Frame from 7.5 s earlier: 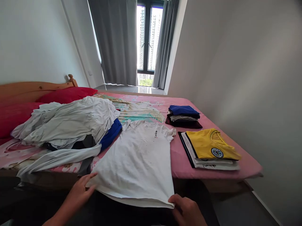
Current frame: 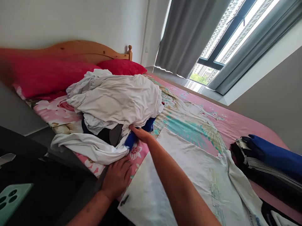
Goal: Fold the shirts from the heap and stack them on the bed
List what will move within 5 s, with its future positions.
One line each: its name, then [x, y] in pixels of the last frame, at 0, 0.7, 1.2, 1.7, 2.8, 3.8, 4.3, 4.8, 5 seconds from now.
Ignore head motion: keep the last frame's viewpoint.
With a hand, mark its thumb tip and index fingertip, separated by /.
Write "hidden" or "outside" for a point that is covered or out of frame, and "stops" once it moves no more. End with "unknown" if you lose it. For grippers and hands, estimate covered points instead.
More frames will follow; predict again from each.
white printed T-shirt: [196, 179] [199, 184] [208, 205] [214, 211] [207, 208] [203, 195] [194, 191] [194, 188] [191, 187]
left hand: [130, 169]/[133, 164] [130, 169]/[133, 164] [130, 168]/[133, 163] [138, 180]/[132, 170] [139, 183]/[135, 170] outside outside outside outside
right hand: [131, 125]/[131, 128] [164, 126]/[164, 126] [158, 193]/[155, 186] outside outside outside outside [300, 219]/[292, 213] [268, 202]/[269, 198]

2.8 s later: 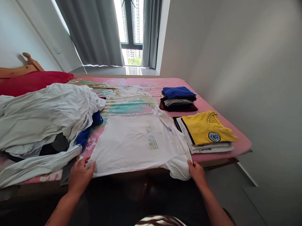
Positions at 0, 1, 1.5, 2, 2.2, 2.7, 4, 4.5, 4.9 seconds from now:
white printed T-shirt: [141, 142] [139, 138] [138, 140] [139, 139] [139, 140] [139, 140] [138, 143] [122, 141] [123, 141]
left hand: [96, 161]/[92, 158] [160, 147]/[161, 140] [159, 147]/[160, 140] [159, 147]/[160, 140] [159, 147]/[160, 141] [159, 147]/[160, 140] [84, 176]/[83, 177] [84, 178]/[81, 184] [75, 177]/[73, 178]
right hand: [188, 160]/[188, 164] [185, 140]/[184, 138] [185, 133]/[186, 133] [176, 117]/[176, 117] [172, 119]/[173, 117] [156, 125]/[155, 122] [113, 120]/[113, 119] unknown

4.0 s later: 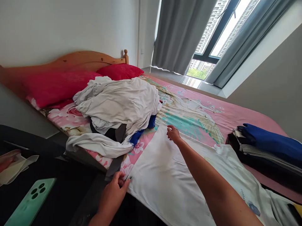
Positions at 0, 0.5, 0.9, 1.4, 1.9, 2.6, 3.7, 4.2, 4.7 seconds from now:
white printed T-shirt: [193, 182] [179, 169] [178, 168] [180, 170] [197, 181] [189, 174] [192, 176] [192, 176] [195, 187]
left hand: [128, 179]/[125, 177] [126, 181]/[122, 187] [120, 172]/[118, 170] [141, 169]/[141, 156] [143, 165]/[142, 155] [179, 186]/[179, 171] [180, 186]/[179, 171] [158, 183]/[158, 168] [121, 178]/[118, 175]

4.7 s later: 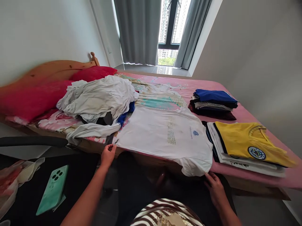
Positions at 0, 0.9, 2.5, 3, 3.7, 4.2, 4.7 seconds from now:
white printed T-shirt: [163, 133] [164, 133] [164, 121] [163, 122] [164, 125] [164, 133] [161, 129]
left hand: [116, 144]/[114, 145] [120, 140]/[117, 138] unknown
right hand: [207, 173]/[208, 172] [196, 174]/[193, 172] [209, 144]/[210, 144] [207, 146]/[206, 148] [206, 149]/[208, 154] [209, 160]/[212, 166] [210, 156]/[211, 162]

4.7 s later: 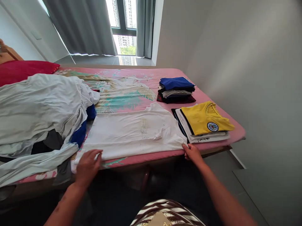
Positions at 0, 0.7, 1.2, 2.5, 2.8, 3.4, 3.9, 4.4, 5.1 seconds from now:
white printed T-shirt: [132, 133] [134, 132] [136, 133] [135, 133] [136, 133] [135, 133] [135, 136] [137, 138] [134, 140]
left hand: [101, 155]/[102, 151] [154, 133]/[154, 127] [166, 139]/[165, 132] [165, 124]/[163, 123] [164, 137]/[167, 136] [161, 139]/[160, 132] [126, 127]/[126, 122] [103, 118]/[101, 115] [99, 118]/[99, 115]
right hand: [182, 145]/[184, 149] [189, 146]/[188, 146] [173, 152]/[172, 145] [175, 151]/[179, 141] [172, 140]/[168, 134] [161, 134]/[161, 128] [152, 124]/[151, 119] [156, 120]/[157, 114] [154, 110]/[159, 105]

